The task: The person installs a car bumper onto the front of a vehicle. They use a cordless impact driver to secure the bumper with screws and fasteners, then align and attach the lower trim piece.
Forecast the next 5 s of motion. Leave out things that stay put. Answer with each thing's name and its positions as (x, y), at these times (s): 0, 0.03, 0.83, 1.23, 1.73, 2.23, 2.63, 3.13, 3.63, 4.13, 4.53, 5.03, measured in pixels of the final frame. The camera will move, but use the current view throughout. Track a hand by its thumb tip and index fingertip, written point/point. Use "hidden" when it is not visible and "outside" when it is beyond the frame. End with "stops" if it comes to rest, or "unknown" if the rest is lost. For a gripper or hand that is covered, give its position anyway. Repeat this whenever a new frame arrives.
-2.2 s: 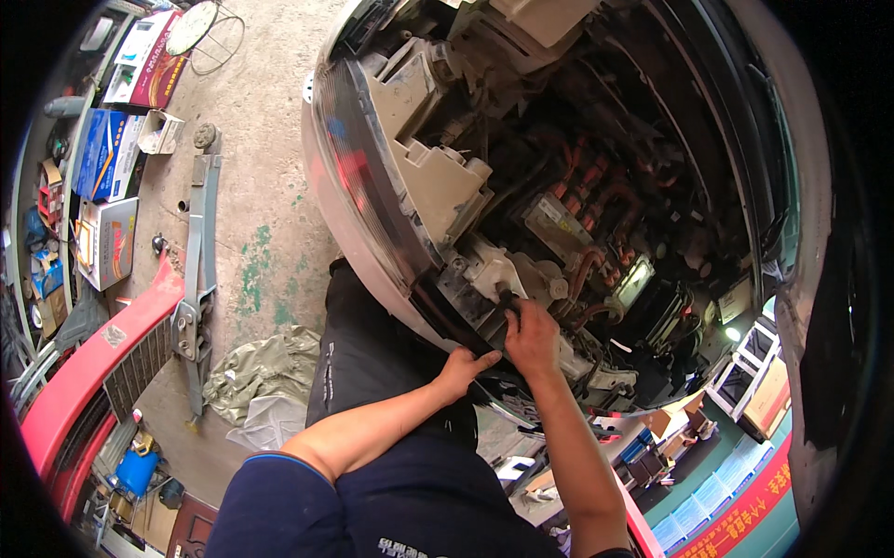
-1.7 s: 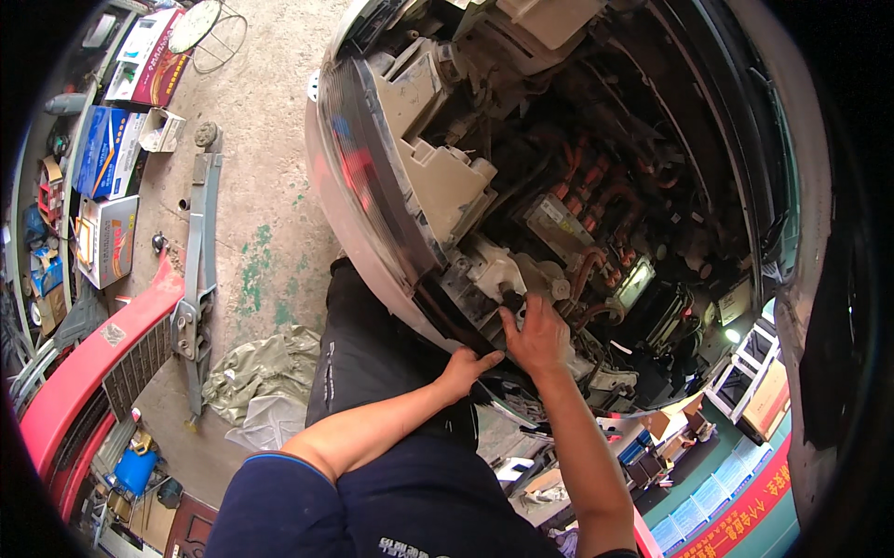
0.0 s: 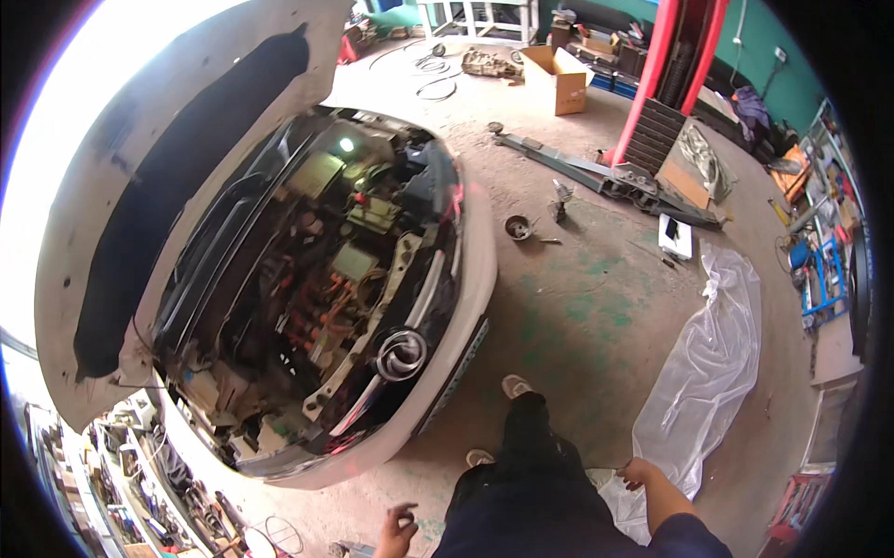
dark-handled driver tool with metal tip: hidden hidden (771, 401) (771, 401) (771, 401) (771, 401) (771, 401) (771, 401) (772, 375) (807, 312) (724, 362) (711, 312)
small ratchet wrench: hidden hidden hidden (771, 412) (771, 412) (771, 412) (771, 412) (771, 412) (771, 390) (807, 328) (740, 288) (706, 266)
left hand: (417, 528)/(413, 511) (422, 520)/(418, 501) (760, 172)/(765, 145) (762, 134)/(769, 124) (732, 253)/(728, 251) (659, 270)/(654, 268) (778, 266)/(774, 264) (762, 360)/(758, 357) (773, 373)/(769, 367) (776, 357)/(775, 351) (720, 380)/(716, 389) (713, 328)/(713, 337)
right hand: (618, 474)/(623, 477) (620, 468)/(625, 473) (685, 386)/(683, 393) (656, 403)/(652, 411) (635, 459)/(631, 465) (772, 402)/(768, 403) (737, 461)/(734, 466) (764, 418)/(764, 424) (772, 392)/(770, 394) (806, 326)/(802, 329) (738, 293)/(734, 291) (706, 271)/(705, 269)

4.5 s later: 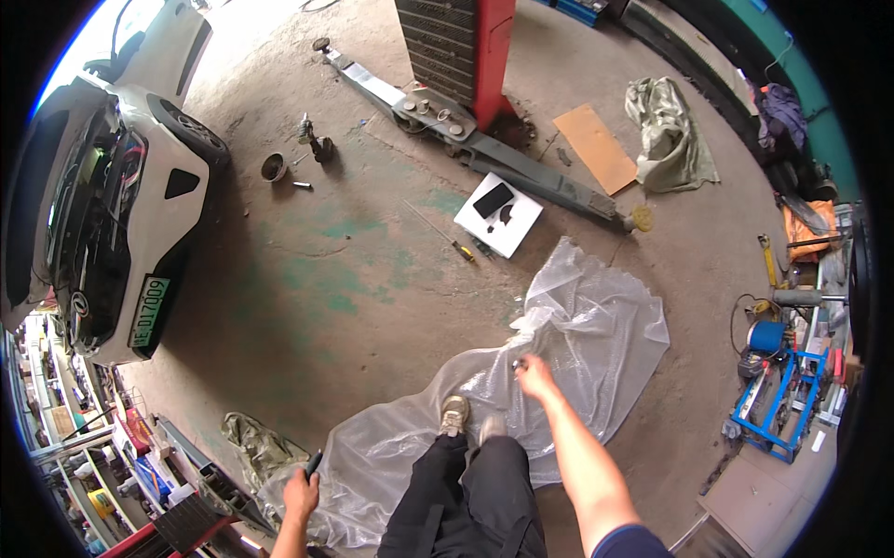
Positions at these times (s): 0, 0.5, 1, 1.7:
dark-handled driver tool with metal tip: (313, 465) (321, 387) (417, 258) (418, 267)
small ratchet wrench: (518, 365) (494, 289) (436, 268) (436, 268)
left hand: (319, 476)/(308, 478) (330, 410)/(322, 420) (420, 277)/(412, 285) (413, 295)/(416, 288)
right hand: (518, 369)/(520, 359) (498, 295)/(505, 290) (492, 203)/(518, 223) (419, 288)/(423, 280)

